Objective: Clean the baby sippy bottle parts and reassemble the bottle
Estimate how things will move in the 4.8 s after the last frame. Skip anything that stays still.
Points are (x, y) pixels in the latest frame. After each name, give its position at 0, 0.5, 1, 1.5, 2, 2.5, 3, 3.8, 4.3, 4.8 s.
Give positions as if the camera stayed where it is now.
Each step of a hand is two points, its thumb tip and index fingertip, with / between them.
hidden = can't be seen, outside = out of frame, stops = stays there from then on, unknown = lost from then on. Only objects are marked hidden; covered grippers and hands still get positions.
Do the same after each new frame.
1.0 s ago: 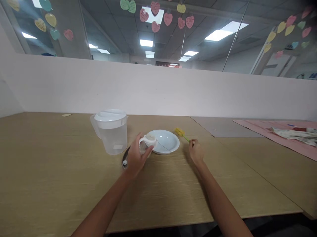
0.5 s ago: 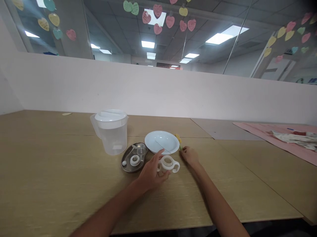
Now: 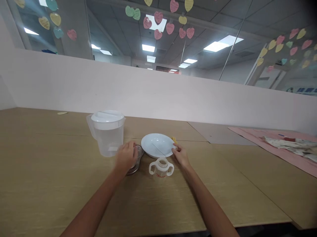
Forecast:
thin wire straw brush: (158, 149) (158, 149) (159, 150) (161, 147) (164, 128) (151, 140) (152, 140) hidden hidden hidden
clear weighted straw with round top: (128, 152) (130, 150) (133, 142) (147, 144) (148, 149) (149, 151) (149, 152) (148, 152) (149, 151) (146, 151)
left hand: (136, 148)/(136, 148) (127, 155)/(128, 157) (130, 146)/(130, 145) (149, 145)/(150, 144) (149, 150)/(152, 151) (151, 152)/(153, 154) (151, 152)/(153, 153) (152, 152)/(154, 155) (151, 152)/(153, 155) (149, 152)/(149, 159)
right hand: (172, 149)/(173, 144) (174, 149)/(172, 149) (164, 152)/(162, 153) (166, 149)/(166, 148) (166, 116)/(166, 125) (151, 129)/(153, 139) (152, 130)/(155, 141) (149, 145)/(154, 154) (152, 144)/(155, 151) (148, 143)/(151, 149)

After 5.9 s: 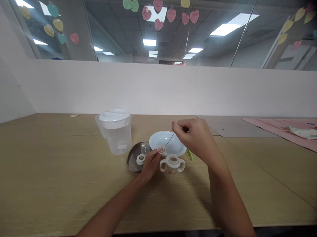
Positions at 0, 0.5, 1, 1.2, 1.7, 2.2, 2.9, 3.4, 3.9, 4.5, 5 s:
thin wire straw brush: (169, 140) (169, 140) (168, 140) (167, 141) (166, 141) (175, 137) (169, 142) (164, 148) hidden hidden hidden
clear weighted straw with round top: (161, 150) (163, 152) (161, 152) (158, 149) (163, 149) (162, 155) (159, 145) (171, 143) (171, 142) (170, 137) (166, 144)
left hand: (163, 151)/(165, 156) (165, 153)/(166, 157) (166, 153)/(167, 155) (164, 151)/(166, 152) (164, 151)/(166, 156) (166, 155)/(163, 152) (161, 150)/(162, 153) (171, 162)/(173, 155) (175, 168)/(169, 153) (137, 147)/(134, 142) (141, 154)/(141, 145)
right hand: (176, 125)/(186, 141) (175, 126)/(184, 141) (161, 141)/(163, 148) (159, 142)/(163, 147) (166, 129)/(174, 144) (182, 127)/(185, 135) (160, 152)/(157, 151) (174, 148)/(173, 149) (171, 143)/(169, 143) (170, 135)/(169, 138) (171, 150)/(164, 145)

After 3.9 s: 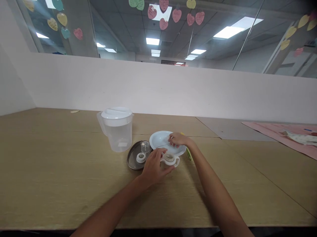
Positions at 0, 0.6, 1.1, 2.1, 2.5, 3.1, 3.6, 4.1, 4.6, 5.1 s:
clear weighted straw with round top: (171, 142) (172, 137) (167, 144) (170, 158) stops
white screw collar with nipple: (141, 157) (141, 157) (143, 155) (152, 140) (156, 142) (151, 144) (152, 148) (155, 140) (174, 129) (177, 132)
left hand: (174, 168)/(169, 152) (137, 145)/(134, 140) (141, 152)/(142, 143) (149, 145)/(150, 142) (151, 146)/(147, 140) (148, 145)/(148, 144) (150, 147)/(150, 147) (151, 146)/(150, 146) (171, 164)/(167, 148) (171, 166)/(169, 150)
right hand: (171, 142)/(169, 143) (172, 135)/(170, 137) (172, 149)/(165, 145) (157, 154)/(152, 134) (153, 150)/(148, 140) (148, 147)/(149, 142) (151, 152)/(149, 146) (152, 147)/(152, 140) (167, 137)/(166, 127) (172, 136)/(167, 130)

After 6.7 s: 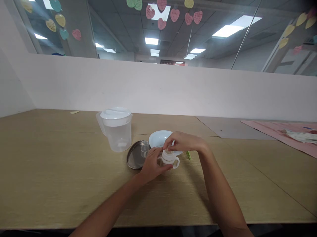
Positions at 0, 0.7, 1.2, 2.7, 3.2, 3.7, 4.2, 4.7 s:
clear dome bottle cap: (145, 149) (145, 149) (145, 149) (143, 138) (165, 136) (167, 151) (167, 153) (170, 154)
left hand: (173, 166)/(168, 152) (173, 166)/(169, 152) (174, 167)/(169, 154) (146, 141)/(140, 135) (166, 160)/(155, 138) (173, 168)/(165, 145) (174, 168)/(168, 153) (174, 167)/(168, 151)
right hand: (170, 150)/(164, 151) (175, 150)/(163, 149) (165, 151)/(164, 146) (157, 144)/(158, 134) (165, 144)/(159, 129) (171, 160)/(164, 148) (171, 163)/(164, 150) (168, 161)/(166, 148)

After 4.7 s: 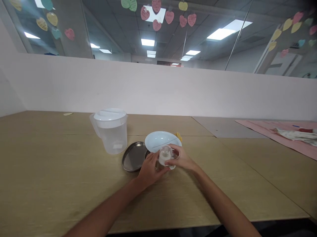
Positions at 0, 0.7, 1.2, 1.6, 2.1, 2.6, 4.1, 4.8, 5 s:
clear dome bottle cap: (166, 154) (166, 152) (166, 152) (167, 153) (168, 153) (171, 152) (172, 149) hidden hidden
right hand: (164, 161)/(162, 148) (161, 158)/(165, 149) (160, 157)/(166, 148) (160, 157)/(166, 149) (162, 156)/(166, 149) (166, 153)/(170, 147) (171, 146)/(167, 150) (168, 158)/(162, 151) (172, 153)/(169, 140)

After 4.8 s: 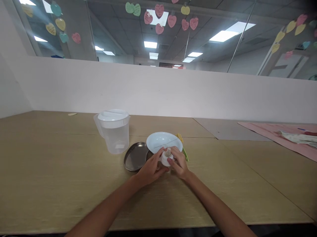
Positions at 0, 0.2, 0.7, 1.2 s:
white screw collar with nipple: (167, 158) (168, 157) (168, 157) (172, 144)
right hand: (169, 159)/(163, 152) (173, 154)/(170, 141) (177, 152)/(174, 141) (175, 147)/(172, 141)

